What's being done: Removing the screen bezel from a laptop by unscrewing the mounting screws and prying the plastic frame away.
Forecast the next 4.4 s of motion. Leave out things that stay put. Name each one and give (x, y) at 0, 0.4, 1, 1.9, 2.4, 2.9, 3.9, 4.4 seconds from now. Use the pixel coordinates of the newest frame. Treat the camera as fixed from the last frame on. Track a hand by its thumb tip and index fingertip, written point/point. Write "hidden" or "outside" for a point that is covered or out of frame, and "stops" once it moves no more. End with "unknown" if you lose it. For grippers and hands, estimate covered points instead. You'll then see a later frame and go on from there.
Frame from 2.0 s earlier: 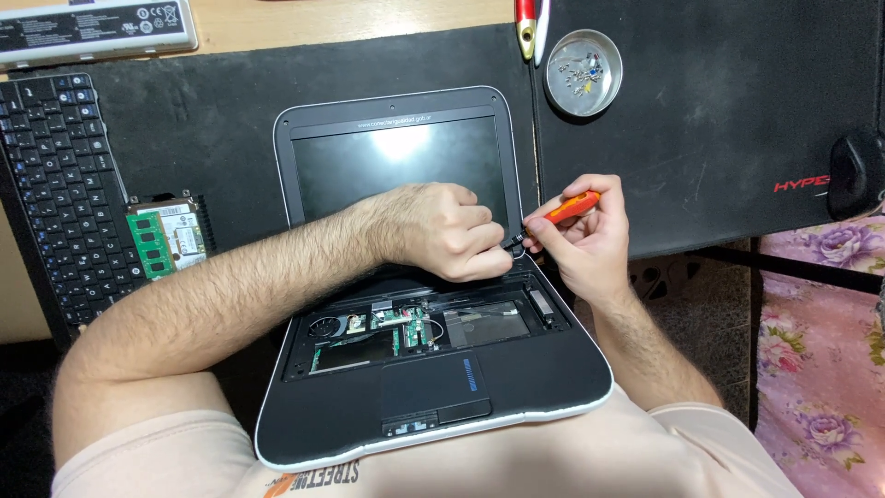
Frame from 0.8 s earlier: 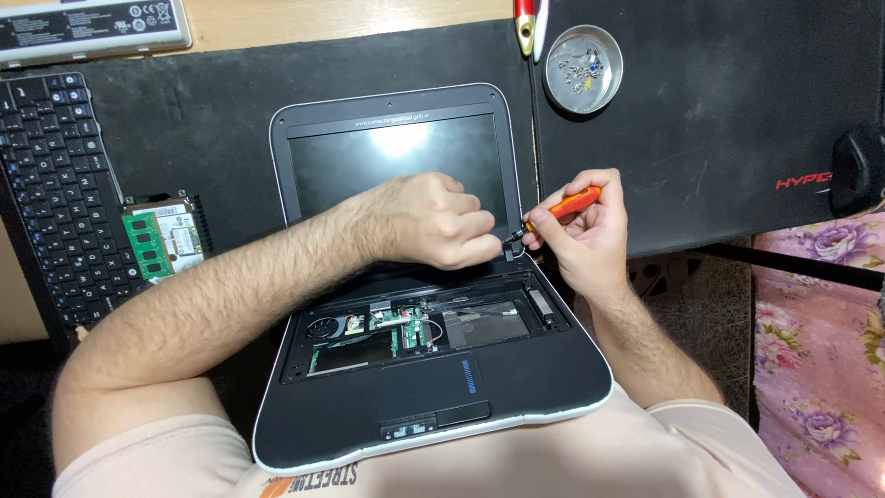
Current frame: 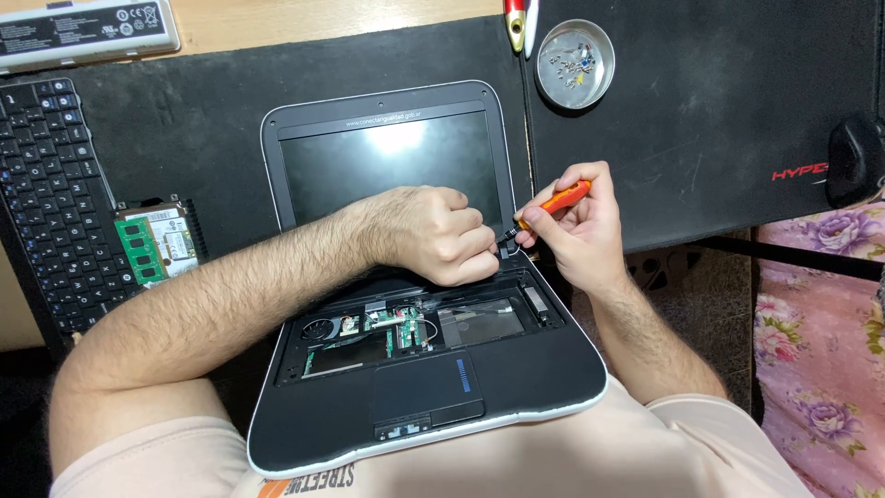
orange-handled screwdriver: (553, 203) (554, 203) (552, 201) (560, 192) (572, 173) (672, 38) (680, 47) (651, 66)
left hand: (493, 253)/(464, 253) (493, 250)/(462, 250) (495, 255)/(468, 257) (484, 224)/(456, 227) (343, 202)/(344, 213) (304, 210)/(303, 219) (304, 209)/(303, 218) (276, 224)/(277, 227)
right hand: (529, 208)/(564, 183) (529, 208)/(563, 183) (531, 205)/(562, 180) (541, 192)/(572, 166) (541, 178)/(593, 131) (628, 22)/(634, 34) (671, 29)/(653, 33) (616, 52)/(615, 59)

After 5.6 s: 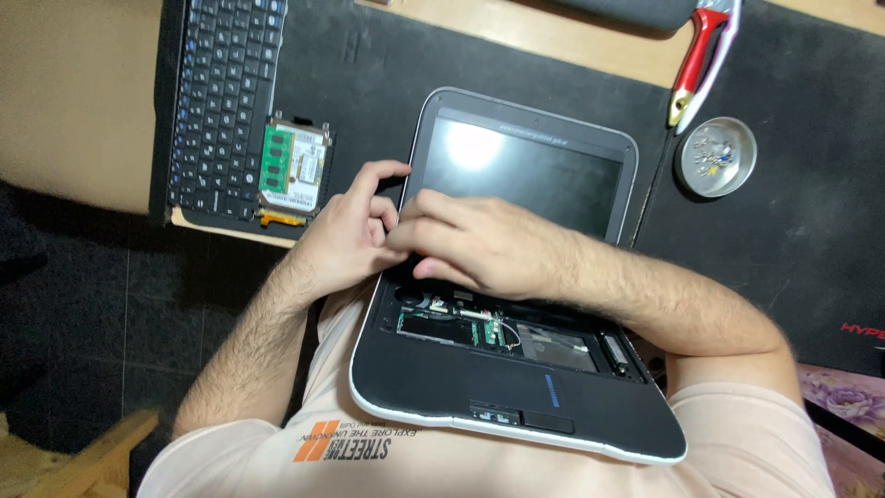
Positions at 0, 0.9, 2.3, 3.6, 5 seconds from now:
orange-handled screwdriver: hidden (433, 247) (422, 225) (430, 241) (470, 183)
left hand: (408, 255)/(407, 173) (415, 246)/(406, 160) (406, 231)/(406, 153) stops
right hand: (413, 271)/(396, 248) (413, 280)/(409, 242) (425, 222)/(385, 199) (423, 263)/(392, 220) (471, 171)/(457, 178)

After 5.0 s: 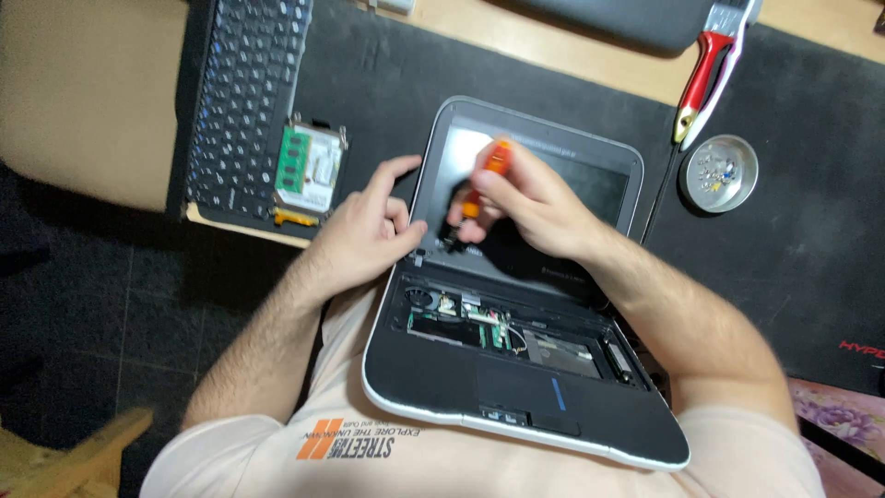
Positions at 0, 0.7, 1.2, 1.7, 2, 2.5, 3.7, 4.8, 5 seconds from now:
orange-handled screwdriver: (481, 187) (835, 192) (742, 214) (723, 141) (722, 140) (719, 144) (697, 129) (699, 127) (691, 129)
left hand: (421, 230)/(419, 162) (419, 214)/(418, 176) (427, 175)/(437, 156) (470, 143)/(484, 113) (468, 146)/(483, 114) (470, 150)/(481, 113) (551, 144)/(574, 123) (468, 121)/(484, 107) (465, 124)/(478, 111)
right hand: (483, 175)/(468, 182) (806, 165)/(795, 171) (702, 202)/(711, 197) (684, 140)/(734, 128) (686, 137)/(735, 129) (686, 140)/(732, 125) (657, 142)/(703, 129) (658, 144)/(718, 96) (656, 148)/(710, 91)

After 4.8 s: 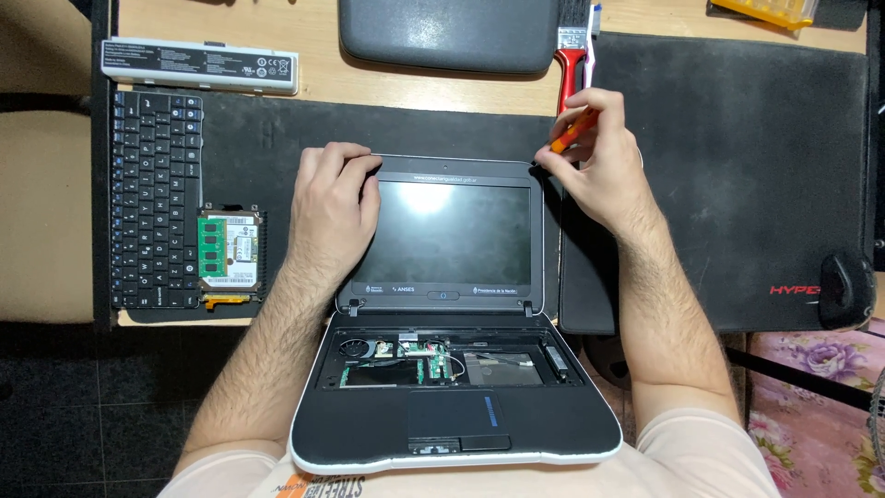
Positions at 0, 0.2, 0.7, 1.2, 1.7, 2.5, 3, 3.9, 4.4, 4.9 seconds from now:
orange-handled screwdriver: (568, 136) (563, 139) (571, 132) (498, 112) (505, 110) (498, 115) (481, 98) (423, 108) (427, 106) (404, 136)
right hand: (542, 156)/(572, 108) (543, 160)/(566, 105) (541, 148)/(576, 91) (484, 138)/(499, 52) (484, 139)/(511, 61) (472, 147)/(496, 76) (457, 130)/(482, 56) (405, 139)/(417, 79) (407, 136)/(422, 80) (399, 153)/(395, 118)

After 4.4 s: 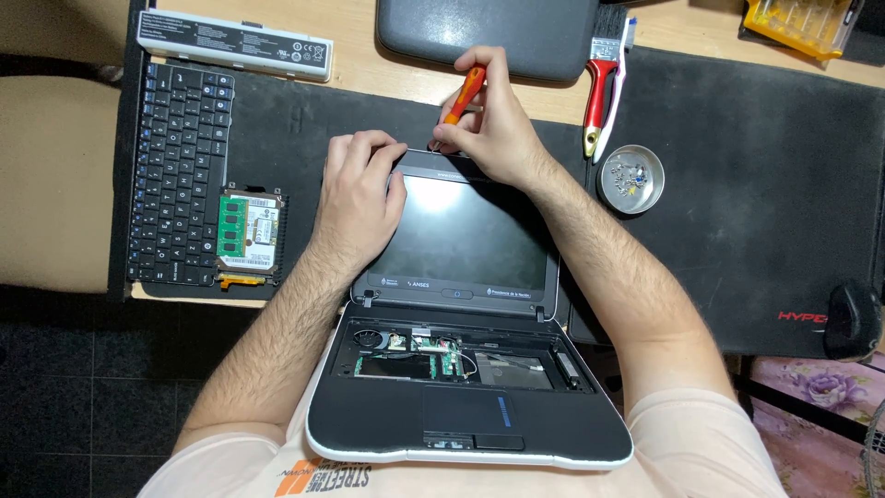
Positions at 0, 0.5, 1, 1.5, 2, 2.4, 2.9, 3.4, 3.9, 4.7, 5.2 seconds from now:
orange-handled screwdriver: (460, 104) (434, 131) (460, 94) (400, 96) (382, 122) (404, 79) (592, 174) (659, 219) (651, 201) (631, 216) (631, 215)
left hand: (393, 169)/(403, 147) (394, 171)/(404, 151) (379, 173)/(373, 129) (375, 174)/(361, 126) (375, 175)/(363, 127) (378, 171)/(374, 135) (435, 181)/(418, 153) (444, 176)/(414, 148) (483, 183)/(424, 138) (514, 172)/(463, 153) (555, 183)/(522, 173)
right hand: (437, 132)/(459, 77) (426, 149)/(427, 113) (438, 119)/(461, 61) (388, 128)/(390, 64) (378, 146)/(376, 107) (389, 112)/(390, 41) (575, 164)/(583, 132) (643, 203)/(645, 216) (617, 187)/(642, 191) (588, 214)/(617, 213) (596, 218)/(619, 209)

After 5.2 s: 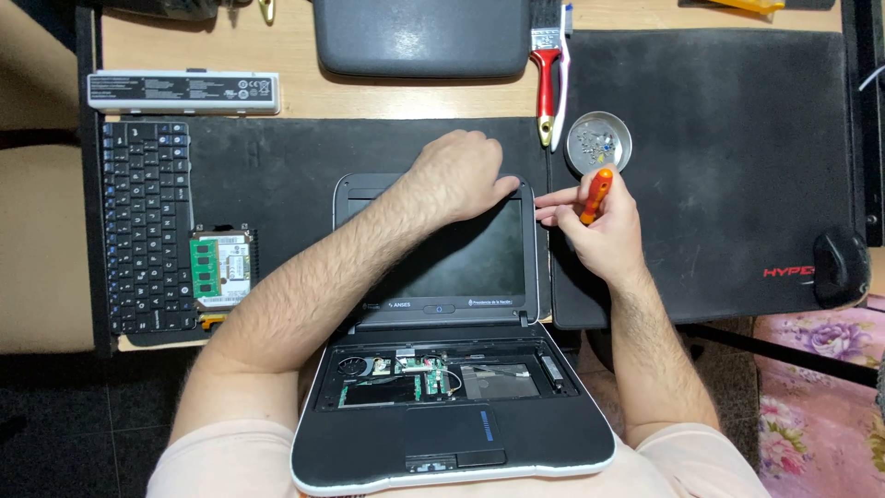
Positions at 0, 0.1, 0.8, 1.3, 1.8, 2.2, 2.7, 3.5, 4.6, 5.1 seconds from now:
orange-handled screwdriver: (593, 199) (592, 200) (593, 202) (588, 191) (575, 170) (558, 169) (536, 173) (539, 202) (541, 225) (547, 248)
left hand: (515, 178)/(483, 174) (522, 175)/(495, 175) (547, 174)/(521, 180) (539, 179)/(528, 165) (433, 194)/(400, 169) (420, 187)/(369, 172) (413, 176)/(356, 178) (372, 192)/(322, 193) (343, 233)/(326, 249) (347, 258)/(327, 262)
right hand: (561, 207)/(580, 195) (562, 209)/(580, 196) (565, 216)/(578, 200) (542, 211)/(571, 192) (535, 189)/(560, 166) (517, 198)/(549, 167) (508, 210)/(532, 178) (514, 229)/(532, 206) (518, 247)/(533, 227) (521, 273)/(538, 254)

